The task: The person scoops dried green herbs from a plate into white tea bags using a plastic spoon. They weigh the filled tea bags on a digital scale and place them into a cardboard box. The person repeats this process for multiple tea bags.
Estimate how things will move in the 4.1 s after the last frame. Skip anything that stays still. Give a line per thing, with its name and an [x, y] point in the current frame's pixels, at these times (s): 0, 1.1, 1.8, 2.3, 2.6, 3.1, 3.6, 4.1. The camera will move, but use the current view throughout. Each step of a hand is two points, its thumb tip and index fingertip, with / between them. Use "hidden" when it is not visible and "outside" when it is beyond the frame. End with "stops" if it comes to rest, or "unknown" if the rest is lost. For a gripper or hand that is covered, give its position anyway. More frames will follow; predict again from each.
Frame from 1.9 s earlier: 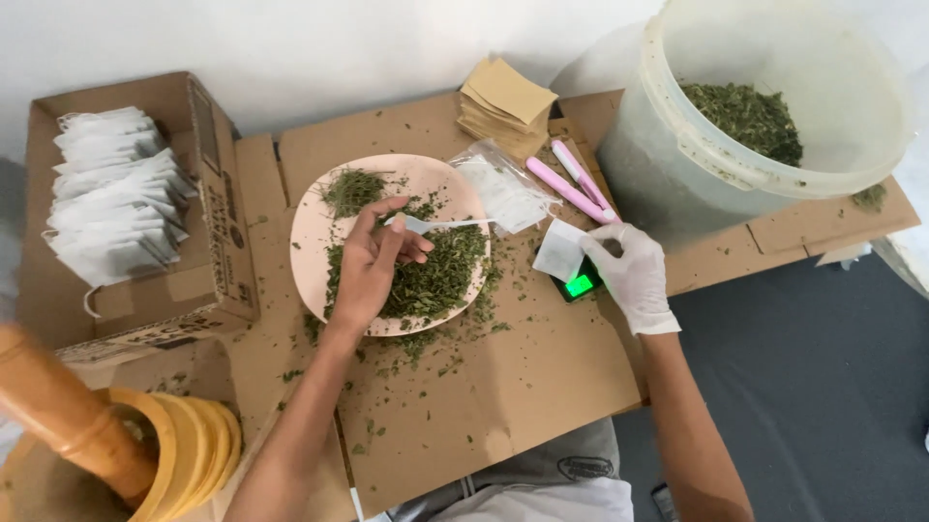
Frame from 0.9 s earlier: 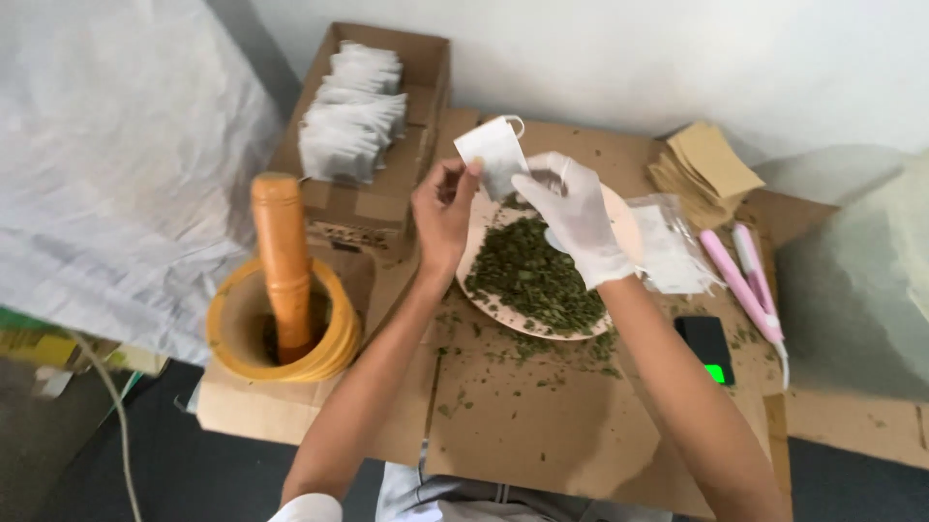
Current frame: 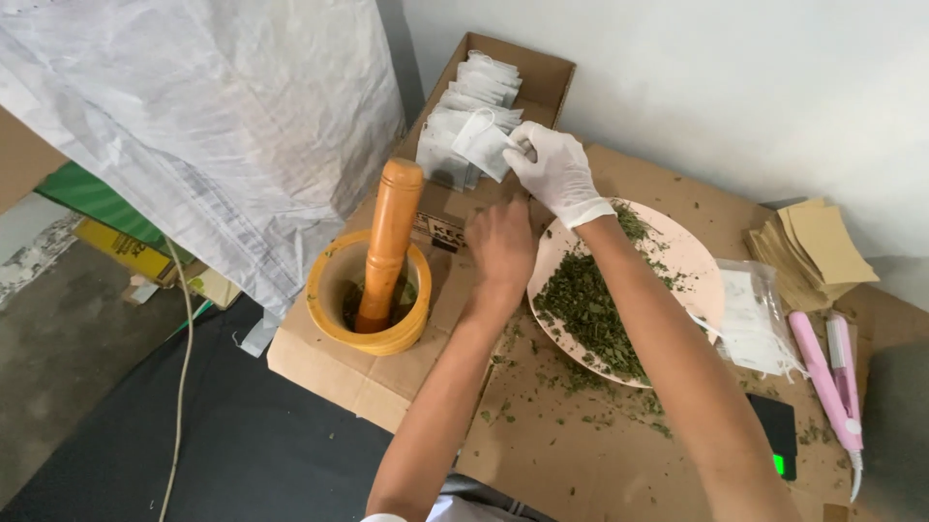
white tea bag with string: [486, 144] [479, 136] [483, 135] [479, 139] [471, 151] stops
left hand: [518, 218]/[521, 237] [457, 154]/[421, 139] [460, 165]/[461, 152] [450, 163]/[455, 156] [479, 195]/[484, 190] [503, 216]/[480, 184] [509, 212]/[484, 186] [508, 217]/[500, 214]
right hand: [506, 154]/[511, 145] [498, 141]/[504, 124] [483, 162]/[486, 155] [490, 165]/[487, 165] [486, 164]/[489, 164] [489, 166]/[492, 163] [490, 161]/[494, 158] [457, 149]/[469, 144]

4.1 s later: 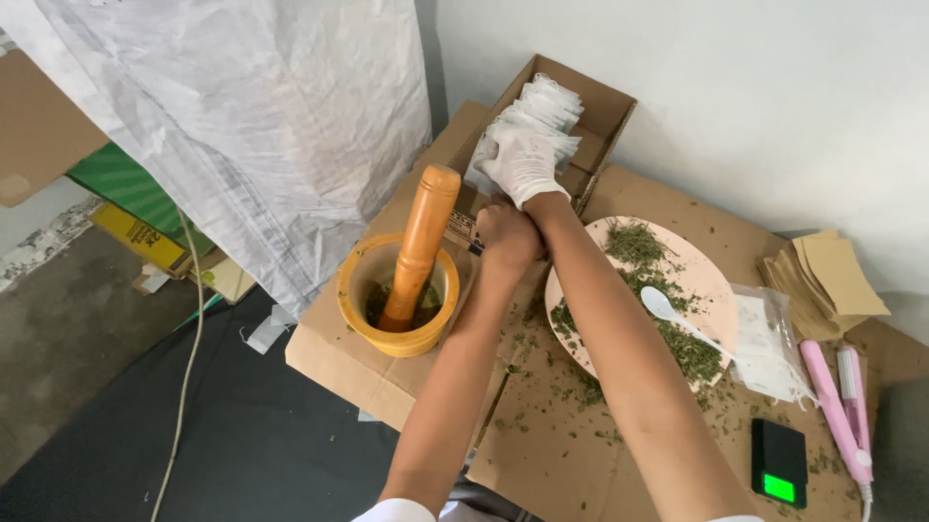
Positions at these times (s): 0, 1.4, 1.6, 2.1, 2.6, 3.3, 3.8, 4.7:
left hand: [527, 230]/[518, 226] [520, 213]/[497, 191] [519, 214]/[499, 196] [522, 195]/[521, 198] [522, 194]/[517, 197] [524, 189]/[514, 186] [561, 177]/[548, 140] [769, 338]/[796, 341]
right hand: [480, 160]/[492, 156] [523, 186]/[525, 192] [535, 177]/[530, 187] [539, 182]/[538, 188] [538, 182]/[538, 186] [558, 164]/[564, 163] [585, 159]/[577, 153] [850, 401]/[829, 401]

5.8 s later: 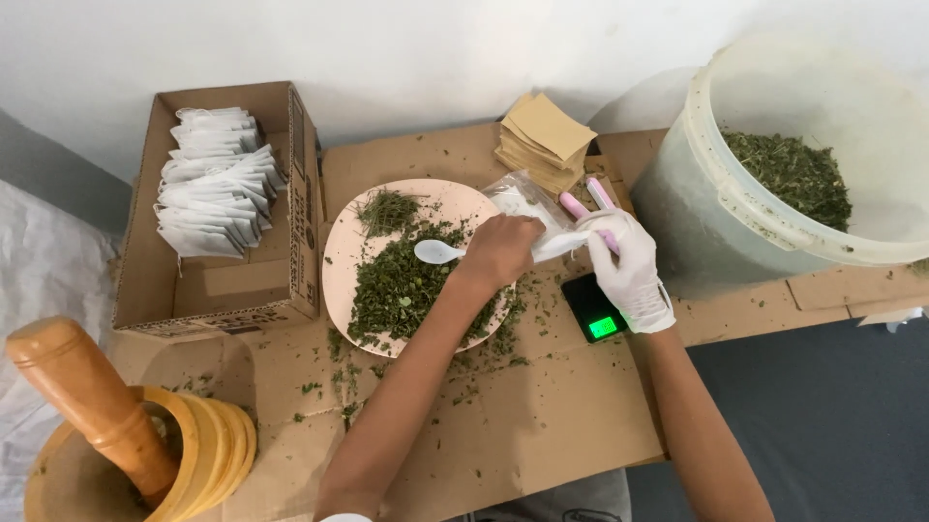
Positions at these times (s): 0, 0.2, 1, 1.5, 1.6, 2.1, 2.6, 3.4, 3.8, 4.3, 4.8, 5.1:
white plastic spoon: [454, 252] [454, 252] [454, 252] [454, 252] [454, 252] hidden hidden [461, 246] [453, 223] [425, 233] [400, 250] [442, 233]
white tea bag with string: [560, 244] [561, 240] [540, 248] [484, 312] [478, 312] [442, 242] [455, 255] [364, 219] [354, 217] [349, 217] [351, 216] [357, 219]
left hand: [521, 246]/[538, 231] [543, 190]/[550, 181] [535, 253]/[536, 247] [492, 281]/[501, 269] [481, 282]/[489, 286] [448, 254]/[428, 193] [469, 273]/[462, 227] [388, 226]/[352, 188] [377, 223]/[337, 186] [371, 223]/[333, 185] [374, 224]/[336, 187] [380, 223]/[342, 188]
right hand: [579, 227]/[569, 234] [596, 226]/[586, 225] [543, 261]/[551, 242] [505, 292]/[508, 282] [498, 283]/[492, 278] [463, 242]/[462, 238] [463, 247]/[467, 261] [477, 247]/[478, 243] [467, 221]/[467, 219] [439, 232]/[440, 229] [414, 243]/[414, 242] [465, 222]/[461, 218]

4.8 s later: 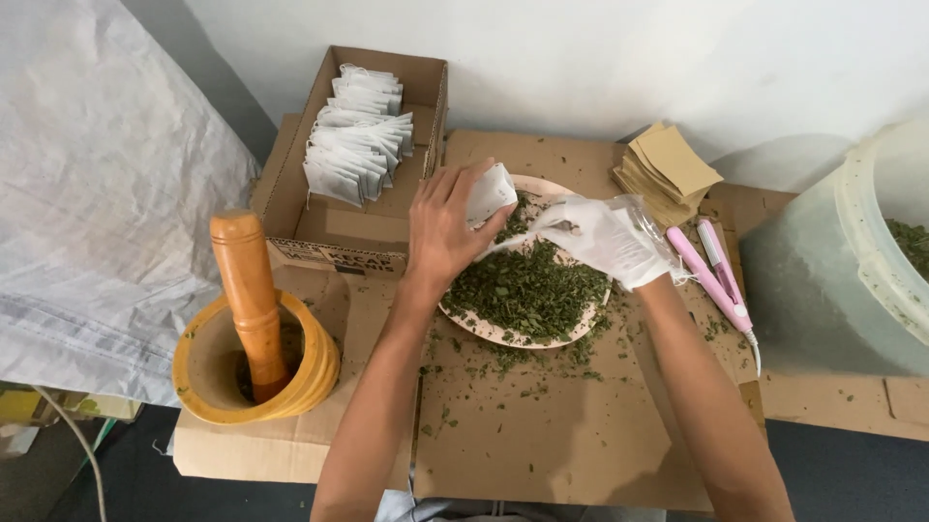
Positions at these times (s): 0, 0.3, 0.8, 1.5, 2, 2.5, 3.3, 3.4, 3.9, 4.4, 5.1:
white plastic spoon: [520, 238] [568, 232] [588, 257] [565, 248] [580, 222] [561, 241] [601, 215] [612, 208] [614, 207] [599, 219] [633, 209]
white tea bag with string: [491, 194] [495, 198] [495, 199] [500, 198] [503, 199] [510, 203] [524, 216] [530, 222] [545, 235] [556, 248] [554, 241]
left hand: [507, 207]/[487, 164] [513, 208]/[493, 167] [516, 209]/[496, 167] [520, 213]/[499, 169] [523, 215]/[503, 171] [524, 222]/[511, 172] [535, 237]/[527, 188] [542, 241]/[533, 193] [557, 254]/[555, 205] [574, 263]/[573, 218] [569, 259]/[565, 209]
right hand: [535, 235]/[533, 234] [594, 228]/[589, 223] [602, 255]/[596, 246] [586, 236]/[582, 227] [610, 207]/[599, 207] [573, 223]/[564, 225] [634, 188]/[617, 198] [651, 179]/[633, 188] [649, 176]/[630, 188] [619, 197]/[601, 211] [671, 190]/[647, 199]

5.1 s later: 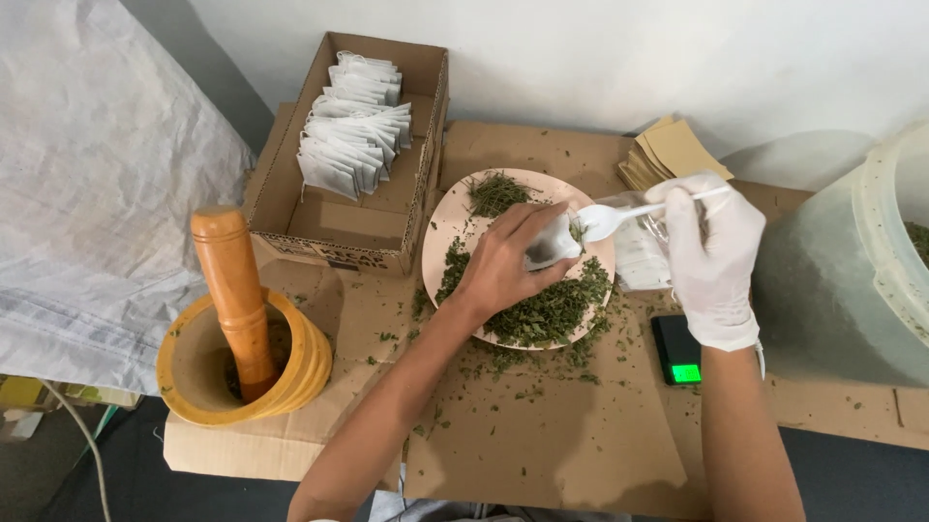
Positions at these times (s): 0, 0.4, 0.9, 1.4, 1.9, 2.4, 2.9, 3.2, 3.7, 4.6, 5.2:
white plastic spoon: [636, 212] [609, 220] [622, 207] [634, 201] [563, 238] [596, 248] [577, 239] [604, 226] [628, 208] [610, 221] [633, 216]
white tea bag with string: [553, 242] [552, 245] [549, 240] [534, 221] [518, 212] [514, 206] [513, 207] [519, 218] [540, 238] [554, 245] [553, 256]
left hand: [568, 261]/[565, 209] [566, 262]/[564, 209] [564, 257]/[560, 206] [552, 243]/[540, 189] [532, 231]/[522, 181] [532, 226]/[521, 175] [532, 225]/[515, 173] [540, 239]/[525, 183] [554, 261]/[550, 209] [568, 258]/[569, 218] [550, 226]/[558, 229]
right hand: [677, 193]/[651, 202] [633, 199]/[613, 208] [664, 181]/[638, 192] [685, 170]/[662, 179] [587, 212]/[574, 225] [609, 226]/[607, 236] [594, 220]/[583, 223] [636, 195]/[618, 212] [672, 175]/[649, 189] [644, 193]/[623, 208] [668, 191]/[646, 208]

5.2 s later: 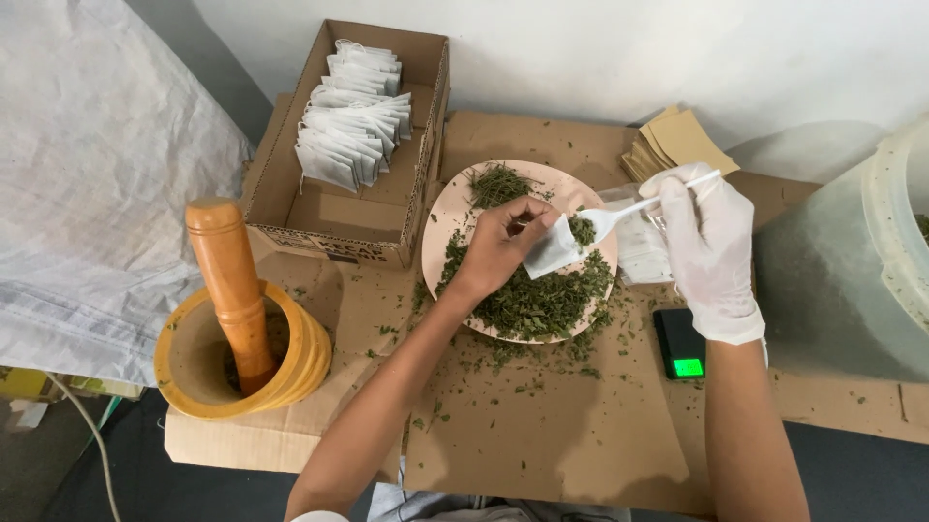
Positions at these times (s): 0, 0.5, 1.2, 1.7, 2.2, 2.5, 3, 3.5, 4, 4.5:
white plastic spoon: [634, 207] [585, 228] [636, 205] [641, 198] [671, 191] [634, 203] [670, 186] [656, 192] [628, 198] [654, 187]
white tea bag with string: [553, 248] [555, 249] [566, 237] [572, 217] [570, 215] [574, 221] [565, 215] [561, 221] [550, 227] [534, 213]
left hand: [550, 218]/[558, 221] [552, 222]/[563, 228] [552, 220]/[542, 252] [567, 258]/[568, 219] [566, 251]/[566, 221] [566, 256]/[568, 225] [563, 239]/[567, 214] [553, 222]/[562, 226] [574, 257]/[555, 194] [555, 228]/[539, 186]
right hand: [671, 182]/[648, 199] [591, 214]/[584, 223] [675, 189]/[650, 194] [687, 183]/[659, 187] [722, 182]/[690, 185] [673, 185]/[646, 194] [730, 170]/[699, 175] [708, 180]/[679, 186] [669, 177]/[642, 188] [716, 170]/[677, 180]

